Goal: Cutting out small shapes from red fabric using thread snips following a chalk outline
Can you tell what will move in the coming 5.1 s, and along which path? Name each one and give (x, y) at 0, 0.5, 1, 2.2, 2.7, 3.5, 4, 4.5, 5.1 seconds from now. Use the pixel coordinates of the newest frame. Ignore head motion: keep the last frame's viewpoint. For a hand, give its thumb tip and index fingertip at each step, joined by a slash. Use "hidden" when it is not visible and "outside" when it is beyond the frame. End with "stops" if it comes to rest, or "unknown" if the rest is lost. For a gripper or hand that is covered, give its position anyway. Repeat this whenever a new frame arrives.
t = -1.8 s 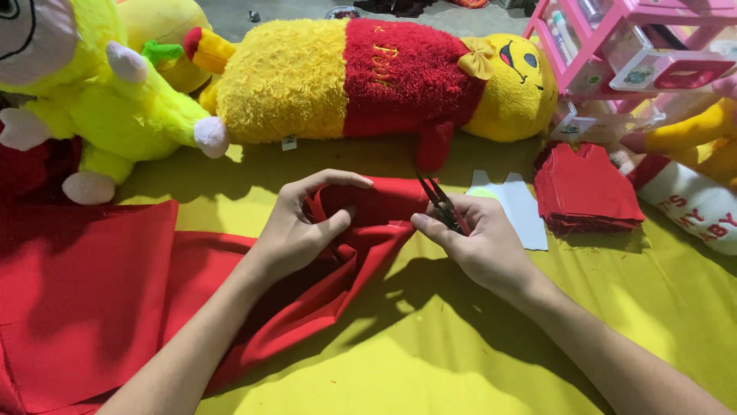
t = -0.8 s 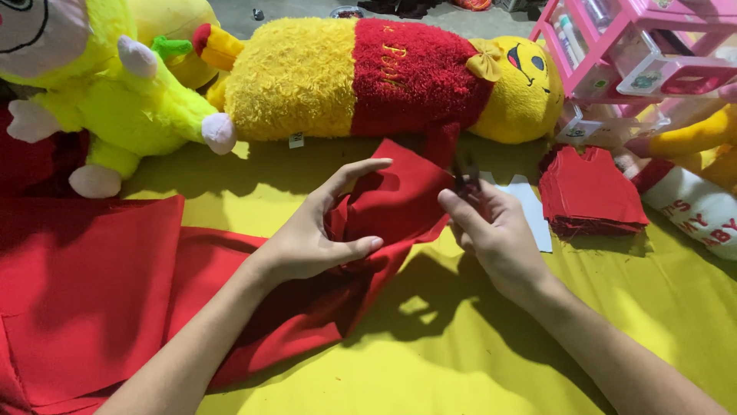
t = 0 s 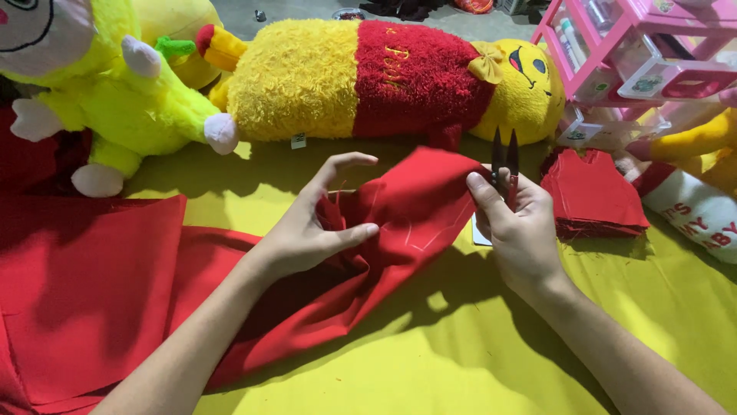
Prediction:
thread snips: (504, 167) (440, 192) (422, 226) (415, 227) stops
long red fabric: (328, 274) (308, 273) (302, 276) stops
left hand: (374, 230)/(372, 156) (368, 209)/(358, 162) (371, 225)/(359, 153) (372, 228)/(359, 148) (371, 225)/(357, 147) (371, 228)/(358, 149) (371, 227)/(358, 147) (372, 224)/(358, 146) (368, 222)/(354, 145)
right hand: (472, 175)/(470, 185) (444, 189)/(431, 217) (434, 218)/(442, 265) (429, 240)/(406, 229) (427, 240)/(405, 233) (425, 239)/(405, 242) (423, 239)/(402, 234) (422, 238)/(399, 239) (423, 236)/(403, 248)

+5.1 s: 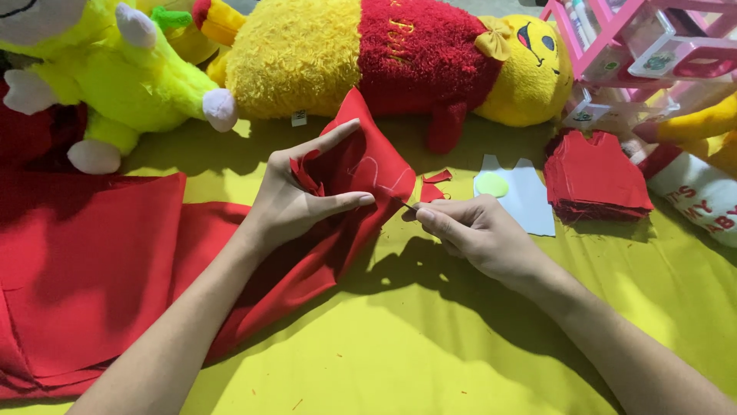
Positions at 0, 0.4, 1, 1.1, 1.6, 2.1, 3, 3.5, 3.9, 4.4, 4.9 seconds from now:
thread snips: (412, 209) (413, 209) (405, 208) stops
left hand: (370, 201)/(357, 122) (371, 202)/(358, 120) (378, 209)/(365, 125) (378, 207)/(365, 124) (378, 210)/(367, 126) (384, 213)/(376, 128) (389, 219)/(385, 136) (391, 218)/(387, 134) (391, 216)/(384, 131) (379, 213)/(382, 157) (381, 215)/(382, 159)
right hand: (425, 216)/(405, 229) (425, 217)/(415, 245) (422, 219)/(403, 221) (424, 219)/(406, 219) (416, 218)/(443, 253) (415, 220)/(449, 252) (411, 222)/(430, 251) (413, 220)/(418, 250) (416, 219)/(417, 248) (411, 212)/(434, 249) (395, 204)/(416, 242)

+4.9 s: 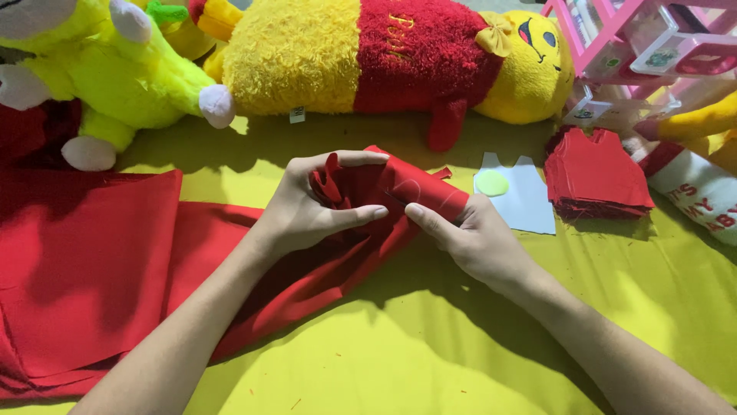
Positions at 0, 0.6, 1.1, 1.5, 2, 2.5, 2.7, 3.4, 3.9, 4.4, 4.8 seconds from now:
left hand: (380, 212)/(381, 156) (386, 211)/(383, 152) (385, 214)/(385, 150) (385, 217)/(387, 150) (387, 218)/(389, 151) (386, 219)/(388, 155) (387, 218)/(389, 152) (387, 218)/(388, 146) (386, 216)/(384, 136) (389, 221)/(387, 134) (391, 223)/(391, 136)
right hand: (395, 202)/(416, 240) (406, 206)/(389, 190) (396, 200)/(402, 224) (398, 201)/(408, 225) (398, 199)/(415, 228) (398, 198)/(411, 226) (398, 202)/(409, 226) (394, 202)/(398, 218) (400, 197)/(412, 229) (388, 194)/(399, 214) (387, 208)/(408, 198)

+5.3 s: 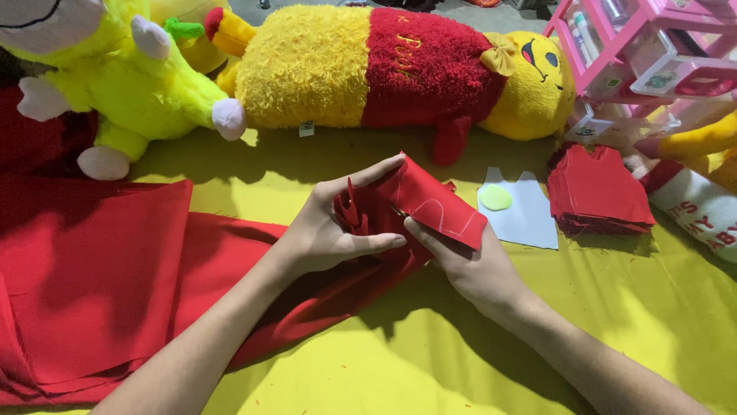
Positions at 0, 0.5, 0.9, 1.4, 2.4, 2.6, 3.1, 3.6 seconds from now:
thread snips: (401, 213) (402, 212) (400, 209) (404, 209) (403, 212) (404, 212) (417, 210) (488, 160)
small chalk-marked red fabric piece: hidden hidden hidden (428, 182) (431, 189) (433, 190) (387, 150) (369, 152)
left hand: (399, 242)/(401, 154) (402, 248)/(403, 152) (404, 250)/(402, 156) (405, 250)/(398, 149) (404, 258)/(404, 150) (401, 258)/(405, 150) (349, 167)/(351, 131) (333, 126)/(305, 85)
right hand: (397, 219)/(407, 209) (396, 220)/(409, 223) (394, 216)/(401, 222) (415, 215)/(404, 212) (399, 200)/(399, 225) (396, 204)/(401, 237) (420, 213)/(423, 244) (493, 170)/(465, 184)

